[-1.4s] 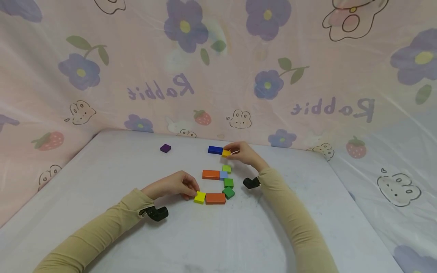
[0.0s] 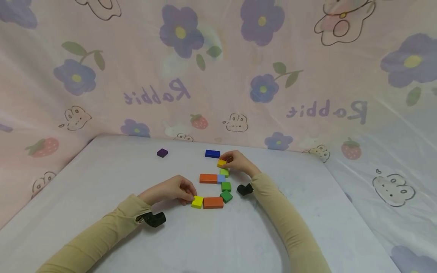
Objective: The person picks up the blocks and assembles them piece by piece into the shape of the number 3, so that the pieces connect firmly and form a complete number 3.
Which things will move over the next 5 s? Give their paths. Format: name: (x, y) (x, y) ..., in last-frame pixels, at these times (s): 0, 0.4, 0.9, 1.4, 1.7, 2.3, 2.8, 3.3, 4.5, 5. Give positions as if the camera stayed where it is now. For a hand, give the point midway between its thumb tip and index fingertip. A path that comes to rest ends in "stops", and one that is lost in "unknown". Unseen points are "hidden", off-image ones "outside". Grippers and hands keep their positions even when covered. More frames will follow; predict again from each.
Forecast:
left hand: (196, 199) (196, 199) (196, 199) (196, 199) (196, 199) (196, 199) (196, 199) (196, 199) (204, 159) (206, 154)

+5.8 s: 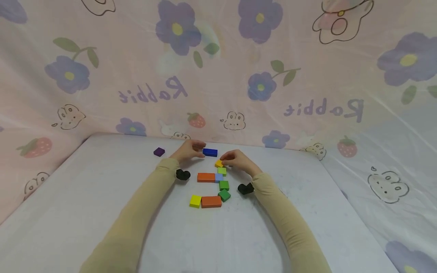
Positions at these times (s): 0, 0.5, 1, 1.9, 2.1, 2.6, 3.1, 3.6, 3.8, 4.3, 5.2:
left hand: (206, 150) (207, 150) (207, 151) (205, 154) (205, 156) (205, 158) (206, 159) (206, 159) (206, 159) (204, 159) (184, 143)

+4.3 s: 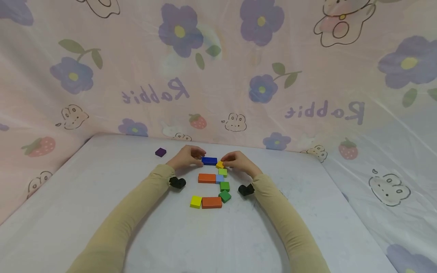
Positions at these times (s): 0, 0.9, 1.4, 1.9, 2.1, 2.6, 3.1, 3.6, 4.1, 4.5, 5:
purple square block: (160, 152) (160, 152) (160, 152) (160, 152) (160, 152) (161, 152) (161, 152) (163, 152) (166, 151) (172, 151) (182, 151)
left hand: (205, 159) (185, 143) (168, 139) (160, 140) (160, 143) (161, 150) (162, 152) (162, 152) (166, 151) (172, 151) (183, 152)

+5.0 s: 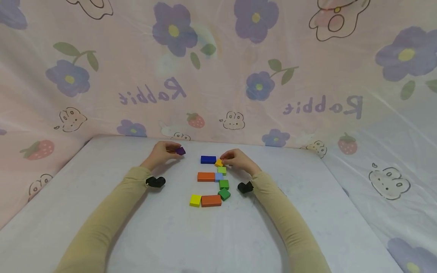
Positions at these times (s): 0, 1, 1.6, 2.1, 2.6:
purple square block: (180, 151) (195, 159) (196, 160) (196, 160) hidden
left hand: (182, 152) (196, 159) stops

